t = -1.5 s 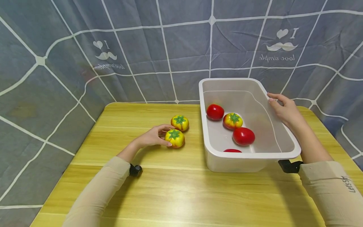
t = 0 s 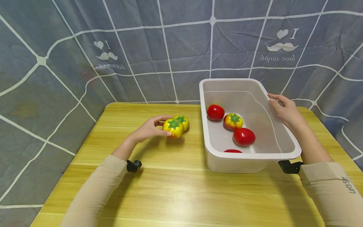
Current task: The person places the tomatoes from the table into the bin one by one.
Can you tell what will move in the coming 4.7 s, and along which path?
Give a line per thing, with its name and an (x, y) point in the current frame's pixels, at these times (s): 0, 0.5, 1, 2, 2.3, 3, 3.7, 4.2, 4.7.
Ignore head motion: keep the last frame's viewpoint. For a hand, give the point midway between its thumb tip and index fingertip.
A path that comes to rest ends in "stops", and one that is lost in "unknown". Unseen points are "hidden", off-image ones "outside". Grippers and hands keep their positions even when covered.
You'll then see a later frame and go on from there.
yellow-red tomato with green stem: (173, 128) (175, 120) (176, 112) (189, 96) (194, 95) (205, 92) (212, 92) (219, 90) (223, 94)
left hand: (170, 126) (171, 118) (173, 109) (185, 94) (191, 92) (201, 90) (210, 91) (218, 90) (223, 95)

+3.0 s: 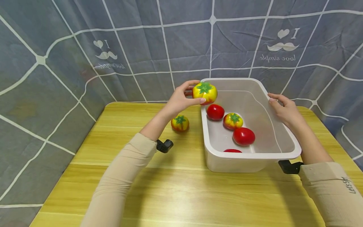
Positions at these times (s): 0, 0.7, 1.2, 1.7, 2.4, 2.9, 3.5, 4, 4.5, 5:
yellow-red tomato with green stem: (205, 93) (212, 93) (218, 91) (222, 95) (217, 127) stops
left hand: (201, 90) (209, 91) (218, 90) (223, 95) (222, 95) (211, 93) (181, 107) (177, 117) (177, 120) (179, 120)

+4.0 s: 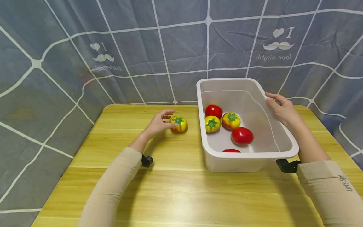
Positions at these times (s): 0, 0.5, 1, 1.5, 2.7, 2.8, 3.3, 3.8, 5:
yellow-red tomato with green stem: (179, 124) (179, 124) (178, 124) (178, 124) (178, 118) (179, 117) (181, 111) (181, 103) (199, 103)
left hand: (174, 118) (175, 121) (177, 121) (177, 122) (176, 115) (177, 114) (178, 107) (178, 99) (196, 97)

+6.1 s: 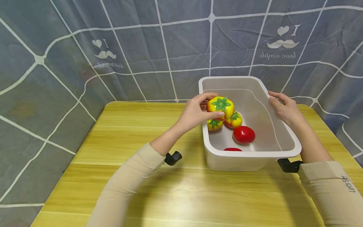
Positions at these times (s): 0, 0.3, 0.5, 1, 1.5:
yellow-red tomato with green stem: (221, 108) (230, 112) (231, 117) (231, 120) (219, 143)
left hand: (219, 105) (228, 109) (230, 113) (231, 119) (229, 119)

